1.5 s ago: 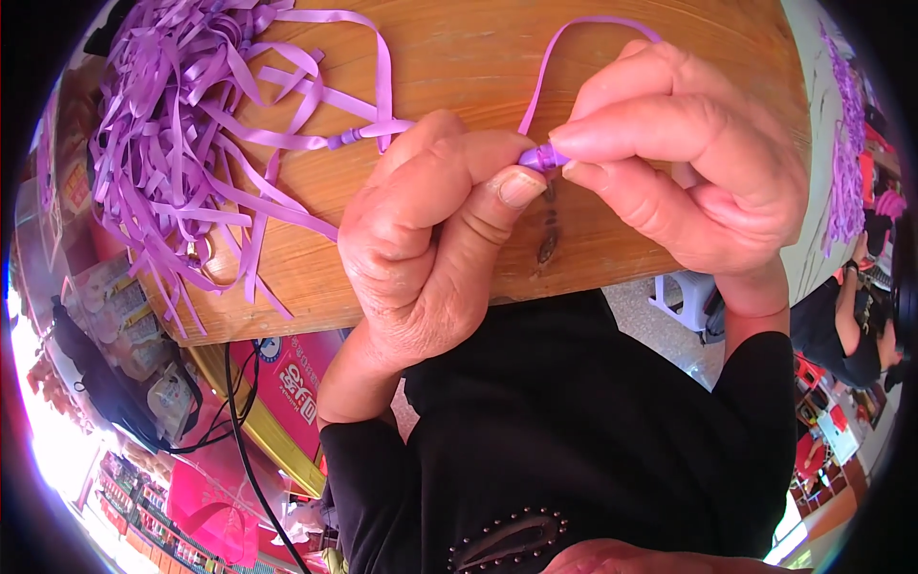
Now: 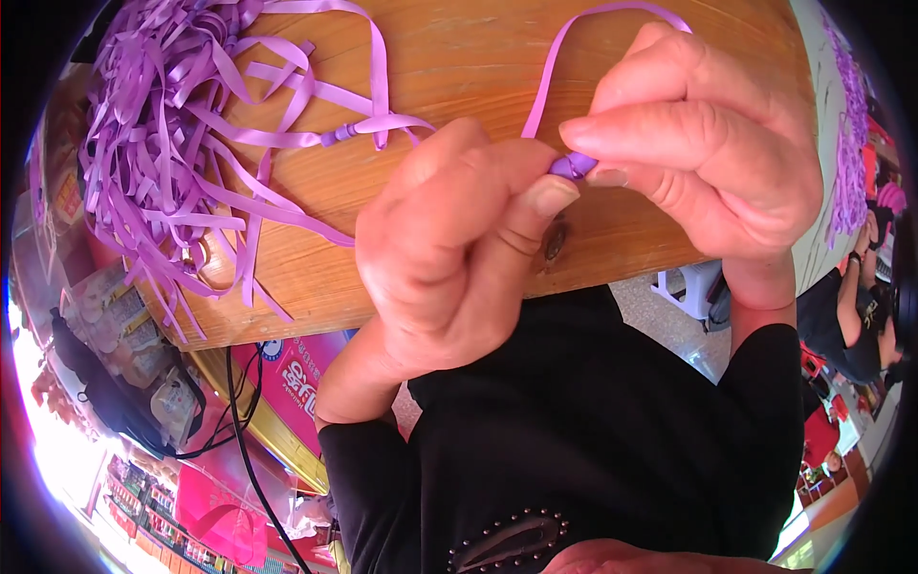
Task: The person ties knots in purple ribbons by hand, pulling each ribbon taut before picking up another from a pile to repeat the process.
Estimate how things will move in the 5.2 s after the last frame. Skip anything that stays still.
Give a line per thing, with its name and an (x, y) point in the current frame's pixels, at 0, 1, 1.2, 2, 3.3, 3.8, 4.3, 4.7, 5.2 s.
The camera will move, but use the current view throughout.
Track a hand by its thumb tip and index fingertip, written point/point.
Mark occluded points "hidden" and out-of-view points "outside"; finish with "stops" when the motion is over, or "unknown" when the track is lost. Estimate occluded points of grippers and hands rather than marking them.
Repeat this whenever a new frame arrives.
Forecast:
purple ribbon with beads: (571, 166) (556, 126) (539, 115) (555, 126) (560, 185) (535, 104) (549, 100) (546, 110) (531, 102)
left hand: (553, 180)/(551, 168) (535, 142)/(532, 132) (521, 138)/(518, 135) (538, 138)/(540, 127) (495, 207)/(535, 159) (497, 111)/(510, 132) (504, 88)/(543, 120) (494, 94)/(519, 137) (487, 112)/(515, 107)
right hand: (597, 176)/(580, 121) (575, 161)/(576, 139) (558, 149)/(544, 91) (587, 139)/(574, 88) (570, 211)/(588, 206) (592, 85)/(559, 103) (603, 132)/(575, 55) (581, 111)/(571, 82) (591, 88)/(547, 26)

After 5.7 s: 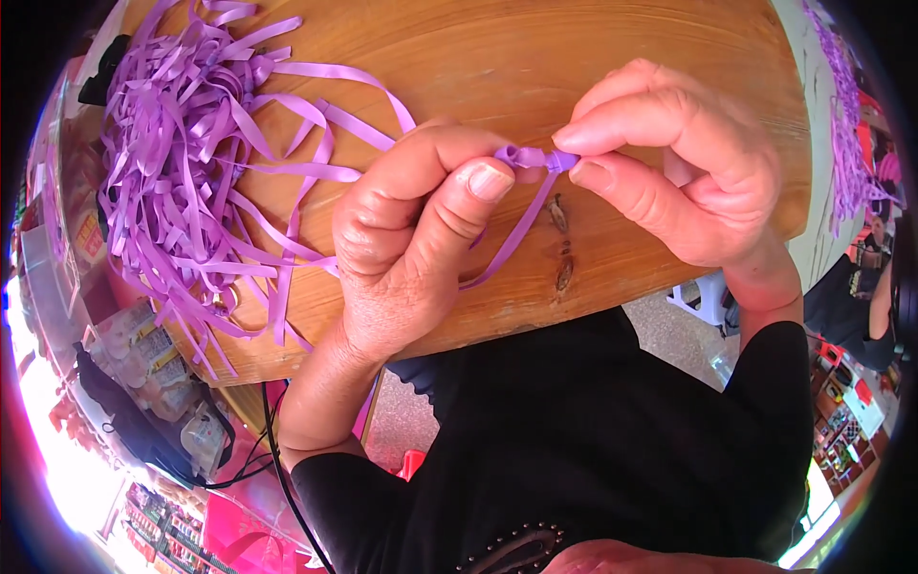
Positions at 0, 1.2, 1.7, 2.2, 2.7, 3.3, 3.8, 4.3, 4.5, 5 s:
purple ribbon with beads: (536, 158) (541, 157) (539, 173) (540, 180) (566, 191) (554, 203) (542, 182) (547, 196) stops
left hand: (493, 170)/(513, 166) (532, 181)/(532, 170) (531, 186)/(530, 174) (527, 197)/(528, 187) (550, 204)/(551, 190) (536, 217)/(533, 193) (526, 193)/(526, 183) (530, 208)/(530, 180) (525, 207)/(527, 180) (529, 205)/(537, 188)
right hand: (587, 170)/(572, 140) (583, 156)/(556, 133) (588, 163)/(560, 147) (576, 183)/(547, 140) (605, 207)/(583, 165) (597, 194)/(590, 172) (577, 206)/(553, 165) (593, 176)/(564, 164) (593, 163)/(567, 153) (589, 183)/(563, 156)

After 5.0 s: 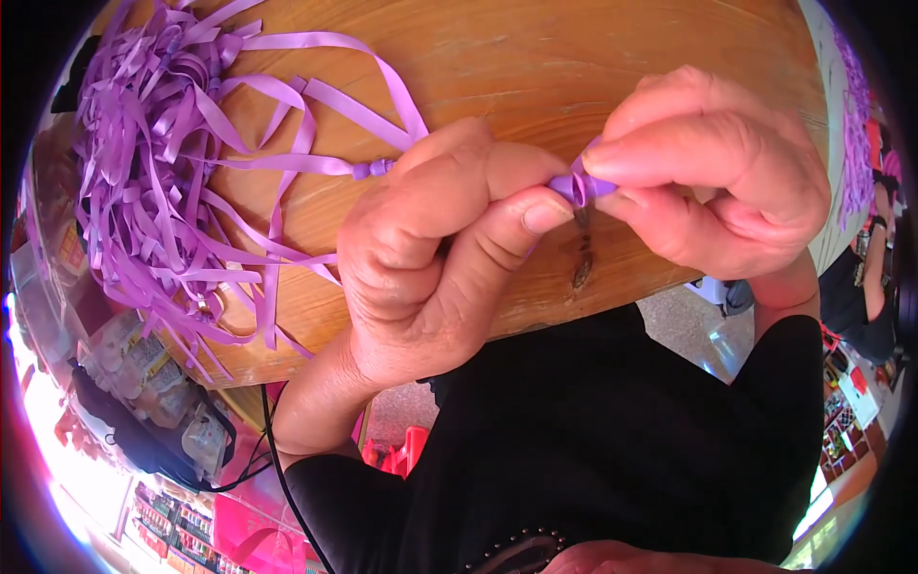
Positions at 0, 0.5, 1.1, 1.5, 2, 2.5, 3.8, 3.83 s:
purple ribbon with beads: (579, 187) (576, 197) (578, 183) (575, 175) (568, 164) (565, 154) (402, 358) (295, 409)
left hand: (557, 204)/(563, 180) (563, 208)/(565, 175) (542, 193)/(553, 173) (547, 189)/(568, 178) (525, 177)/(544, 149) (535, 184)/(547, 171) (464, 441)/(462, 397) (354, 460)/(328, 423)
right hand: (622, 176)/(604, 148) (626, 181)/(600, 159) (598, 200)/(583, 144) (601, 193)/(576, 134) (625, 169)/(603, 120) (611, 155)/(597, 115) (511, 297)/(426, 65) (501, 308)/(400, 109)

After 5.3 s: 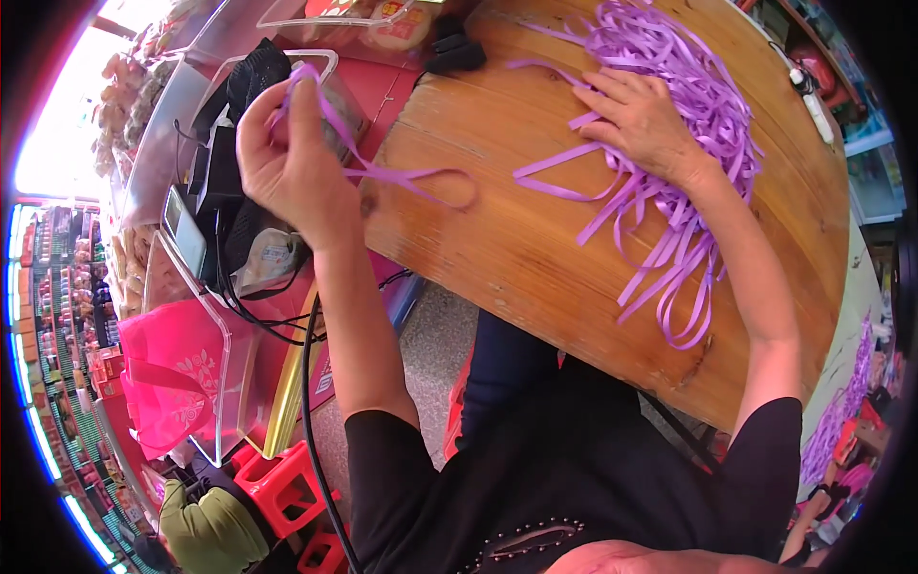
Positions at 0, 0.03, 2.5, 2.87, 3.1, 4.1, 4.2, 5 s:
purple ribbon with beads: (349, 146) (353, 148) (402, 144) stops
pile of purple ribbons: (686, 126) (690, 127) (627, 66) (611, 75) stops
purple ribbon with beads: hidden hidden (855, 281) (821, 241) (821, 257) (785, 264) (781, 256) (795, 294)
left hand: (307, 88)/(299, 91) (318, 80)/(308, 83) (644, 118)/(647, 89) (805, 251)/(809, 213) (814, 243)/(812, 250) (762, 233)/(755, 232) (739, 209)/(746, 200) (784, 286)/(782, 278)

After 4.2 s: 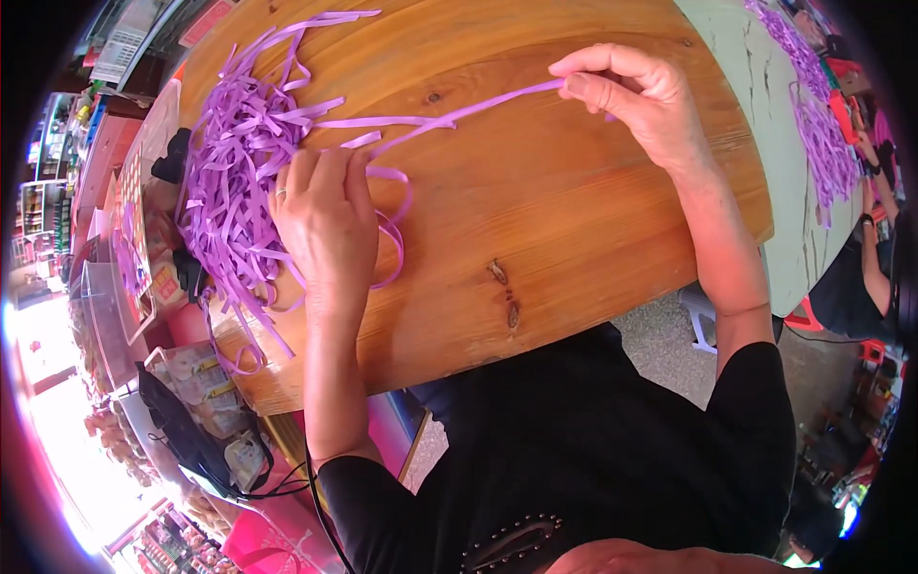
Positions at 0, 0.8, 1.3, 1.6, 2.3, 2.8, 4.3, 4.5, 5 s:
purple ribbon with beads: (459, 113) (530, 115) (539, 125) (521, 121) (528, 121) (524, 129) (524, 132) (526, 137) (533, 154)
left hand: (362, 157)/(358, 141) (504, 128)/(502, 120) (524, 132)/(530, 123) (502, 124)/(503, 119) (496, 123)/(499, 118) (503, 126)/(504, 120) (531, 146)/(537, 133) (523, 150)/(523, 141) (521, 148)/(520, 140)
right hand: (571, 85)/(553, 73) (569, 113)/(555, 90) (576, 132)/(559, 110) (584, 122)/(566, 78) (564, 83)/(560, 44) (558, 144)/(547, 130) (565, 152)/(538, 130) (563, 144)/(544, 113) (567, 130)/(555, 121)

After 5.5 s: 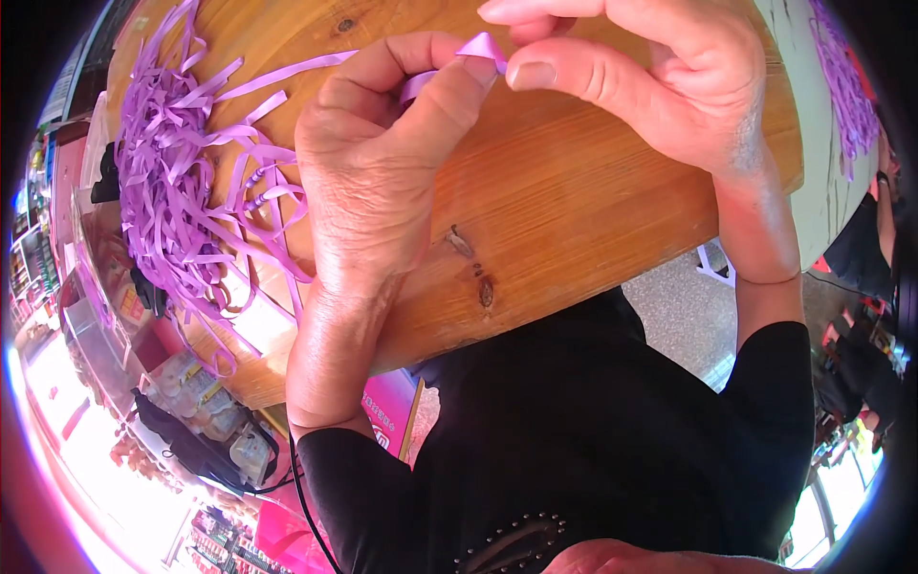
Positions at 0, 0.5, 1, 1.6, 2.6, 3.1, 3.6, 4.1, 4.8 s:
purple ribbon with beads: (482, 52) (515, 37) (523, 65) (510, 47) (528, 45) (513, 37) (491, 66) (542, 54) (522, 41)
left hand: (483, 57)/(483, 39) (503, 71)/(500, 41) (507, 88)/(512, 47) (453, 86)/(479, 44) (522, 90)/(515, 39) (479, 66)/(476, 40) (517, 79)/(513, 50) (511, 75)/(515, 56) (460, 52)/(466, 50)
right hand: (556, 67)/(551, 11) (593, 27)/(583, 26) (545, 42)/(531, 46) (584, 63)/(556, 3) (620, 52)/(607, 22) (592, 39)/(575, 2) (596, 48)/outside (599, 74)/(587, 32) (604, 58)/(592, 1)

